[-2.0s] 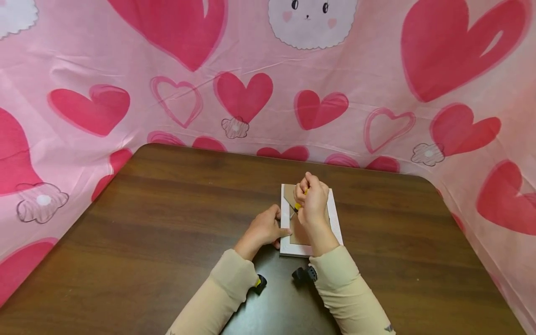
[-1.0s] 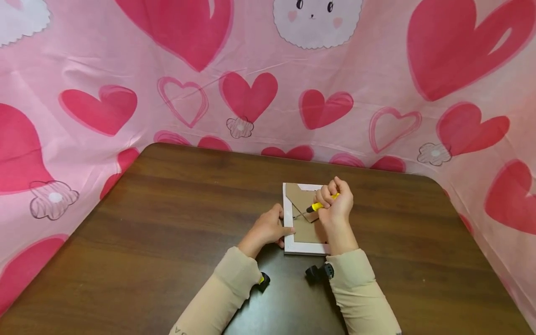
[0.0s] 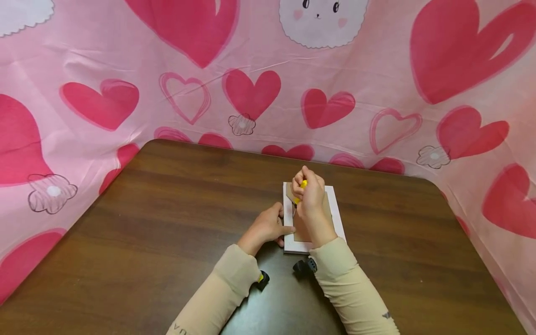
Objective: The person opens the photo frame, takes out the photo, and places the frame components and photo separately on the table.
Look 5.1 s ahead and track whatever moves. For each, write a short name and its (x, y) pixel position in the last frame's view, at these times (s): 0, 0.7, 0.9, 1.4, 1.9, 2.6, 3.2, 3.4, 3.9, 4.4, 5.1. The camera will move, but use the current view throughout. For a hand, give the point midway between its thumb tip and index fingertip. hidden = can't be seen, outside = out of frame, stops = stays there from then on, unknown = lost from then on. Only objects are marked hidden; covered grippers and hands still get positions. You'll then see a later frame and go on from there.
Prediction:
yellow and black screwdriver: (297, 199) (301, 197) (305, 197) (344, 182) (364, 195) (356, 203) (360, 207) (361, 207) (365, 210) (368, 214) (375, 223)
left hand: (291, 227) (290, 228) (290, 228) (286, 228) (281, 234) (287, 239) (286, 237) (285, 236) (283, 234) (280, 229) (278, 222)
right hand: (304, 176) (309, 172) (316, 170) (346, 153) (341, 175) (331, 190) (336, 193) (337, 193) (340, 195) (344, 198) (351, 206)

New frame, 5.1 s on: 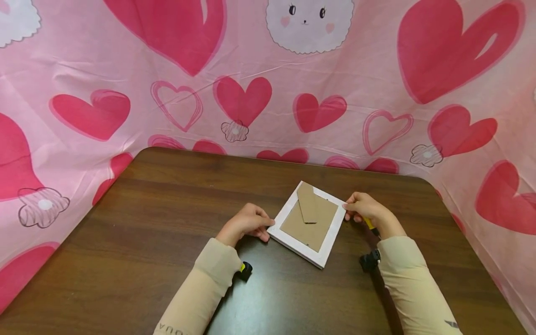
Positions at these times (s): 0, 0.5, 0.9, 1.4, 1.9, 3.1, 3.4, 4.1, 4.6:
yellow and black screwdriver: (370, 224) (378, 227) (375, 230) (372, 230) hidden hidden hidden (359, 213) (359, 216)
left hand: (273, 227) (271, 224) (269, 224) (272, 227) (272, 220) (270, 205) (268, 209) (271, 209) (270, 204)
right hand: (346, 208) (350, 212) (350, 208) (348, 212) (351, 217) (356, 222) (353, 215) (348, 222) (350, 228)

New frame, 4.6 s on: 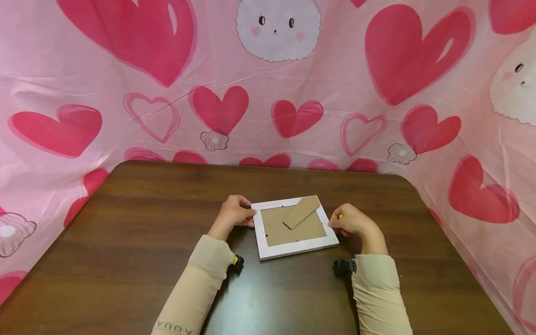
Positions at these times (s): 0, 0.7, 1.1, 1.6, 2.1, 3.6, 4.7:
yellow and black screwdriver: (341, 217) (347, 215) (342, 213) (341, 215) (345, 213) (299, 215) (296, 217)
left hand: (254, 212) (258, 207) (257, 222) (261, 222) (262, 219) (262, 228) (263, 227)
right hand: (333, 230) (335, 226) (330, 220) (331, 224) (335, 218) (323, 199) (321, 205)

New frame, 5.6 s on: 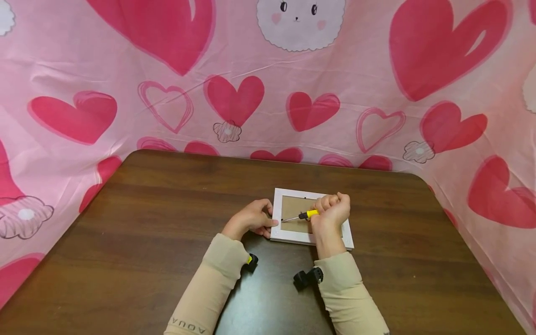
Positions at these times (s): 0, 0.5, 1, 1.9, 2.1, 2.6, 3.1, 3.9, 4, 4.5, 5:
yellow and black screwdriver: (312, 214) (314, 213) (311, 212) (307, 214) (305, 213) (302, 208) (290, 200) (303, 202) (301, 202) (291, 198) (294, 200)
right hand: (338, 200) (339, 198) (323, 199) (327, 206) (323, 204) (317, 196) (295, 185) (310, 190) (308, 188) (293, 189) (297, 185)

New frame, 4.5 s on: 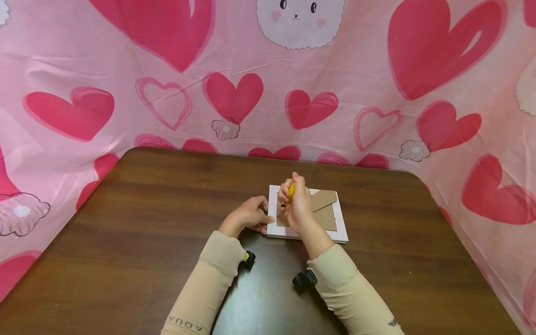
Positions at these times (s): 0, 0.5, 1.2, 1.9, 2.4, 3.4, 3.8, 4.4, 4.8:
yellow and black screwdriver: (290, 195) (294, 196) (275, 209) (330, 188) (356, 194) (382, 200) stops
right hand: (292, 186) (296, 183) (278, 184) (338, 157) unknown

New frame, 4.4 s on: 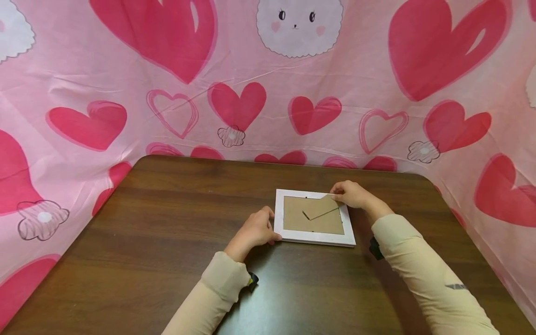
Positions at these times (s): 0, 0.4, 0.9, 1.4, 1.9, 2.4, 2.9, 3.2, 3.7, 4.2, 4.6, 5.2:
white photo frame with cardboard back: (313, 216) (312, 215) (309, 213) (308, 212) (308, 212) (308, 212) (308, 212) (309, 211) (308, 210) (305, 212) stops
left hand: (278, 231) (276, 226) (272, 221) (269, 216) (269, 211) (267, 206) (266, 213) (268, 210) (268, 202) (268, 198) (268, 198) (275, 211)
right hand: (333, 197) (334, 197) (334, 198) (335, 201) (338, 204) (339, 203) (336, 199) (334, 202) (333, 206) (332, 214) (330, 213) (324, 197)

